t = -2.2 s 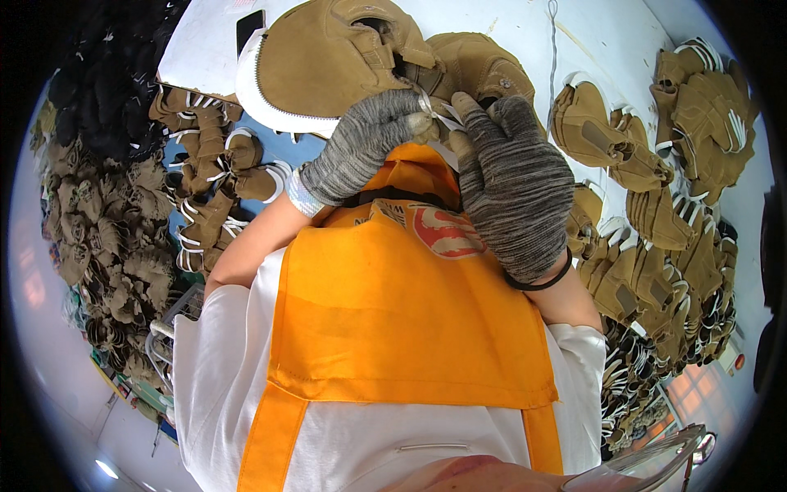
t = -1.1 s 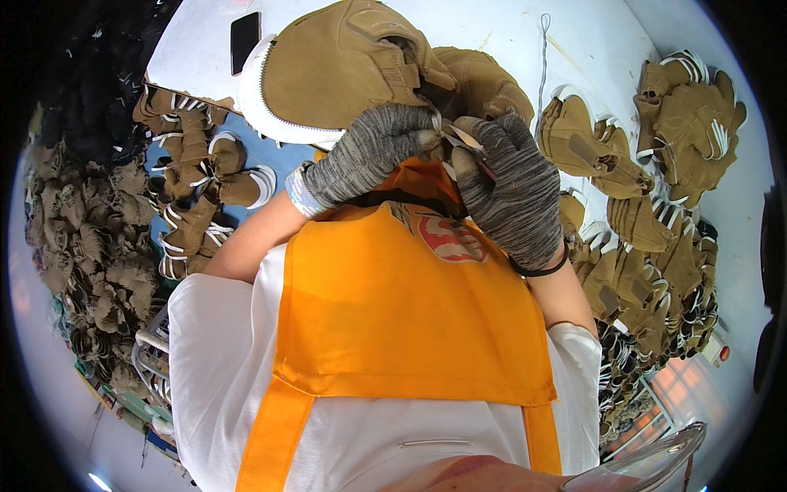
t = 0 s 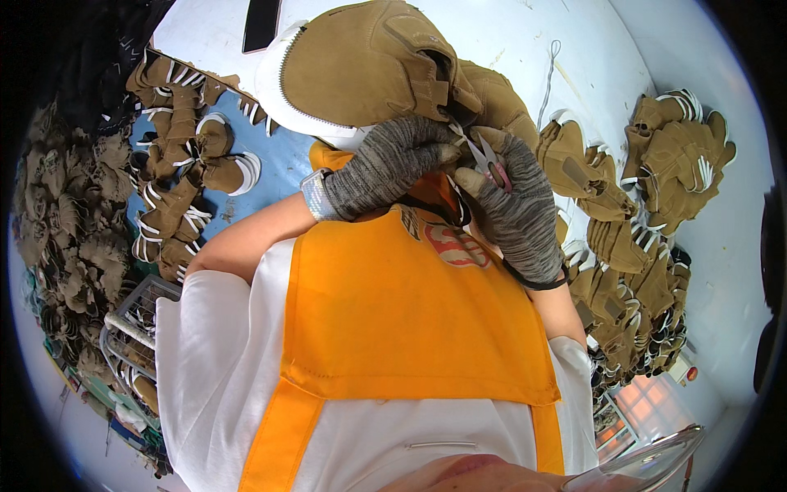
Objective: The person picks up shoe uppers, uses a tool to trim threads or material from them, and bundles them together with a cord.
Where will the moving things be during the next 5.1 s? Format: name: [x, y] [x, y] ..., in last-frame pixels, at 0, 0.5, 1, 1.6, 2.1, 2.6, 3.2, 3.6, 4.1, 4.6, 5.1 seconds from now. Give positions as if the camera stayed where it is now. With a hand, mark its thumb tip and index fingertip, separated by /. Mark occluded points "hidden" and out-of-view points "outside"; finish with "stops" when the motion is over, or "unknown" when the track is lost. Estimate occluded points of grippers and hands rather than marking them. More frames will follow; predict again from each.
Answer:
pink-handled thread snips: [487, 160] [507, 158] [516, 161] [509, 151] [506, 150] [497, 143] [500, 143] [505, 139] [510, 153] [498, 148] [499, 147]
white cord: [456, 130] [470, 128] [486, 136] [475, 128] [473, 128] [473, 131] [471, 131] [467, 128] stops
left hand: [446, 156]/[452, 140] [449, 163]/[470, 140] [466, 153]/[487, 151] [467, 151]/[476, 135] [468, 155]/[475, 138] [465, 155]/[471, 140] [464, 148]/[469, 137] [461, 146]/[467, 137] [458, 153]/[463, 147] [456, 145]/[463, 151] [445, 151]/[454, 135]
right hand: [465, 176]/[477, 142] [488, 173]/[502, 135] [512, 171]/[524, 138] [500, 160]/[504, 120] [499, 161]/[503, 122] [499, 163]/[495, 125] [495, 164]/[494, 121] [492, 160]/[499, 113] [503, 166]/[513, 124] [494, 161]/[498, 140] [484, 150]/[494, 119]

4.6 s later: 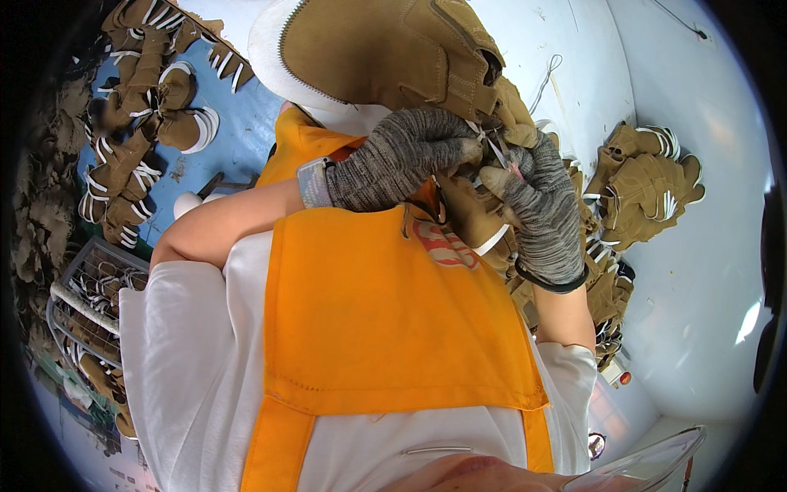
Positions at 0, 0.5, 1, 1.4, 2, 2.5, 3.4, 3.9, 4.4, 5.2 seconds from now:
pink-handled thread snips: [504, 159] [508, 159] [474, 150] [463, 155] [489, 151] [467, 145] [536, 157] [482, 202] [481, 176] [477, 174]
stack of tan shoe uppers with a black piece: [379, 54] [379, 52] [376, 44] [381, 41] [385, 38] [408, 28] [417, 29] [425, 53] [406, 57] [396, 52]
white cord: [476, 129] [476, 134] [447, 134] [428, 138] [444, 131] [443, 143] [461, 132] [450, 137] [438, 152] [436, 156]
left hand: [469, 149]/[470, 155] [454, 152]/[463, 135] [425, 153]/[440, 148] [409, 155]/[424, 150] [422, 159]/[434, 145] [436, 121]/[470, 102] [455, 107]/[472, 90] [438, 129]/[443, 119] [420, 137]/[436, 137] [419, 141]/[433, 146]
right hand: [498, 171]/[505, 150] [493, 160]/[509, 130] [463, 173]/[480, 159] [467, 191]/[467, 161] [477, 165]/[499, 142] [471, 174]/[472, 151] [511, 161]/[551, 141] [467, 213]/[494, 198] [478, 192]/[488, 170] [477, 187]/[486, 163]

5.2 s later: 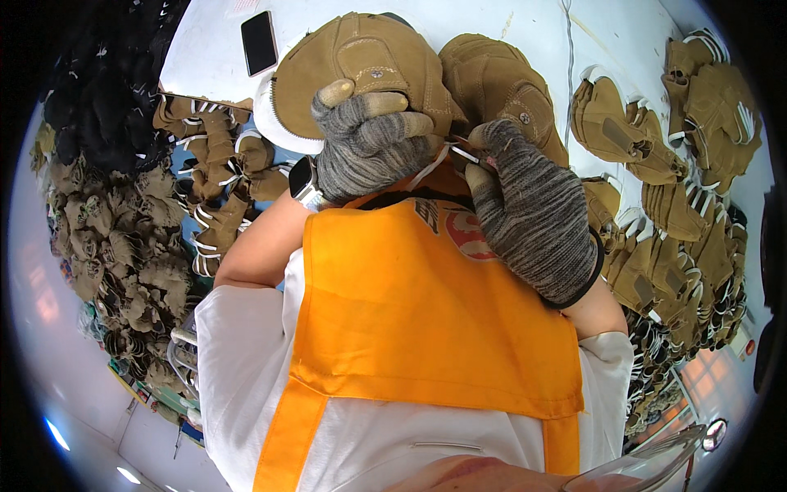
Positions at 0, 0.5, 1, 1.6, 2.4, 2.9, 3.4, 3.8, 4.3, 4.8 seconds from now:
pink-handled thread snips: [472, 155] [466, 150] [461, 150] [460, 147] [463, 148] [462, 147] [457, 147] [452, 143] [451, 134] [495, 135]
white cord: [443, 151] [442, 149] [442, 144] [440, 137] [442, 143] [441, 143] [439, 141] [438, 140] [440, 131] [433, 137]
left hand: [424, 143]/[431, 144] [424, 146]/[432, 141] [424, 144]/[426, 135] [423, 139]/[424, 129] [422, 146]/[427, 133] [425, 140]/[430, 131] [418, 145]/[430, 130] [417, 143]/[425, 126] [428, 137]/[414, 126] [418, 143]/[405, 129]
right hand: [476, 169]/[477, 140] [472, 163]/[474, 133] [471, 170]/[469, 143] [465, 169]/[461, 147] [472, 173]/[468, 150] [470, 169]/[462, 142] [465, 167]/[457, 144] [457, 164]/[452, 139] [461, 162]/[457, 140] [452, 189]/[450, 148]

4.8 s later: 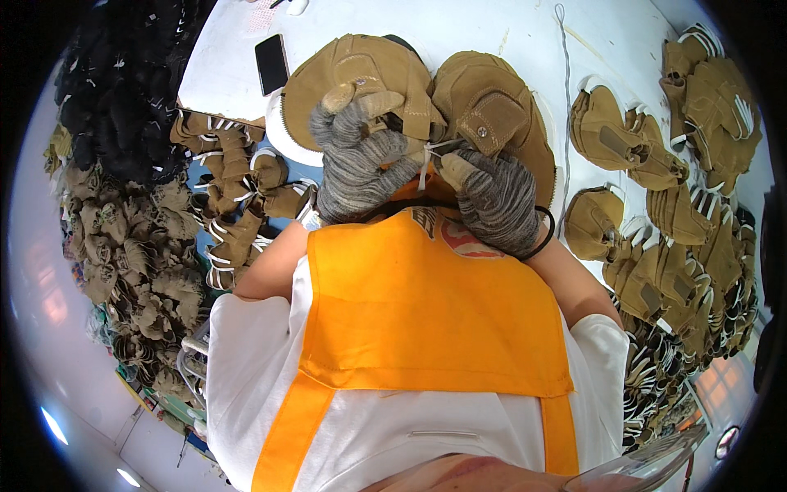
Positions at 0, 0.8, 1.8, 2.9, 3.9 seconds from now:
pink-handled thread snips: [481, 144] [548, 145] [572, 166] [548, 171] [527, 207]
stack of tan shoe uppers with a black piece: [357, 93] [357, 91] [351, 99] [356, 71] [387, 60]
stack of tan shoe uppers: [492, 113] [492, 113] [503, 131] [501, 127] [501, 120]
white cord: [428, 150] [434, 145] [446, 106] [483, 143] [465, 171]
left hand: [415, 157]/[402, 144] [416, 149]/[405, 141] [429, 121]/[422, 97] [439, 147]/[461, 128] [426, 161]/[447, 150]
right hand: [447, 198]/[440, 158] [521, 151]/[534, 120] [542, 169]/[525, 136] [519, 157]/[507, 137] [508, 196]/[495, 183]

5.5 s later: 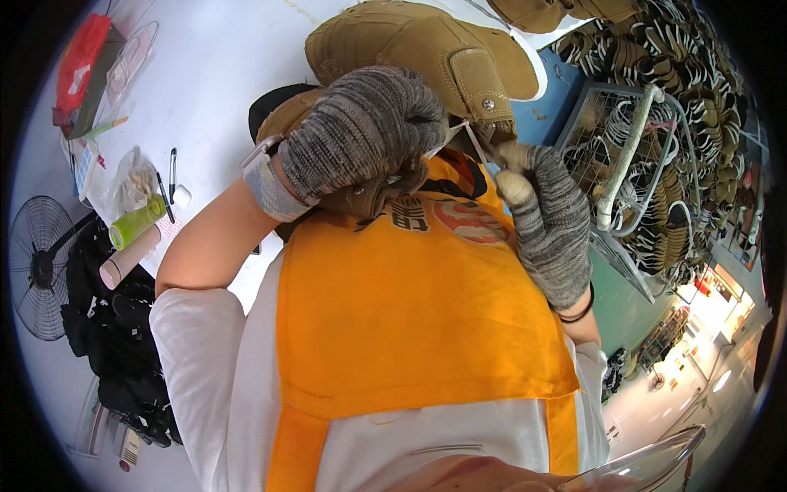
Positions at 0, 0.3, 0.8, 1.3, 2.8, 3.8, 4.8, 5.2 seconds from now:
pink-handled thread snips: [489, 160] [477, 154] [471, 145] [470, 143] [484, 158] [498, 104] [485, 33] [485, 26]
stack of tan shoe uppers with a black piece: [307, 135] [300, 132] [309, 135] [314, 128] [311, 122] [286, 150] [274, 126] [266, 118]
stack of tan shoe uppers: [424, 59] [423, 61] [414, 67] [420, 64] [420, 61] [409, 61] [378, 38] [373, 29]
white cord: [462, 127] [455, 127] [447, 128] [447, 129] [445, 133] [441, 166] [408, 112] [402, 105]
left hand: [427, 138]/[426, 123] [437, 151]/[430, 130] [423, 167]/[440, 137] [424, 171]/[435, 147] [425, 171]/[428, 145] [429, 162]/[421, 140] [385, 159]/[386, 130] [373, 156]/[360, 144]
right hand: [501, 170]/[505, 151] [479, 168]/[488, 155] [475, 177]/[482, 144] [467, 181]/[477, 146] [476, 170]/[485, 145] [470, 126]/[432, 117] [465, 32]/[506, 73] [469, 25]/[512, 70]

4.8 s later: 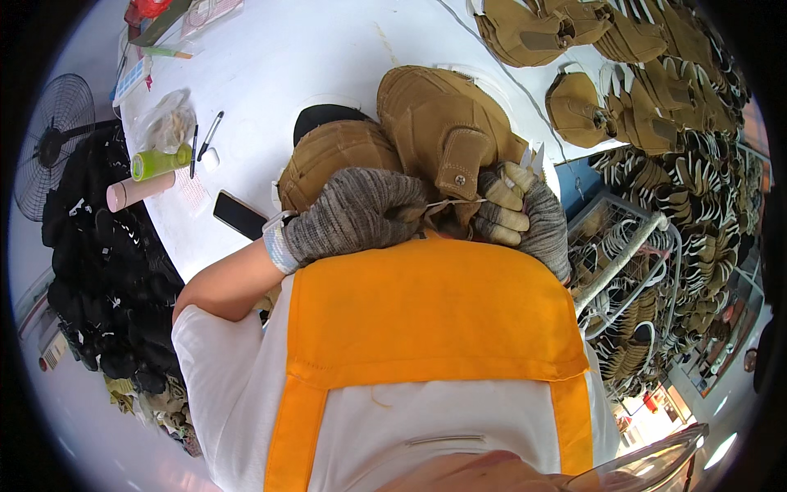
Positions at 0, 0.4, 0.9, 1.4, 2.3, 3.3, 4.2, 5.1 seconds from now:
pink-handled thread snips: [531, 166] [534, 161] [549, 160] [573, 218] hidden [464, 271] [497, 191] [430, 232]
stack of tan shoe uppers with a black piece: [334, 162] [332, 155] [335, 163] [339, 182] [340, 181] [339, 200] [324, 189] [334, 178]
stack of tan shoe uppers: [449, 129] [449, 121] [454, 126] [461, 148] [446, 120] [459, 188] [431, 152] [431, 152]
white cord: [445, 204] [444, 199] [467, 193] [490, 203] [440, 214] [411, 185] [393, 204] [405, 254]
left hand: [412, 232]/[421, 207] [405, 228]/[398, 212] [455, 220]/[452, 200] [450, 226]/[455, 203] [435, 244]/[421, 214] [412, 226]/[427, 197] [403, 219]/[412, 230] [395, 259]/[397, 237]
right hand: [517, 158]/[531, 204] [523, 157]/[537, 204] [526, 159]/[505, 176] [547, 215]/[554, 174] [514, 105]/[499, 110] [483, 266]/[428, 271] [477, 219]/[476, 175] [445, 262]/[426, 216]

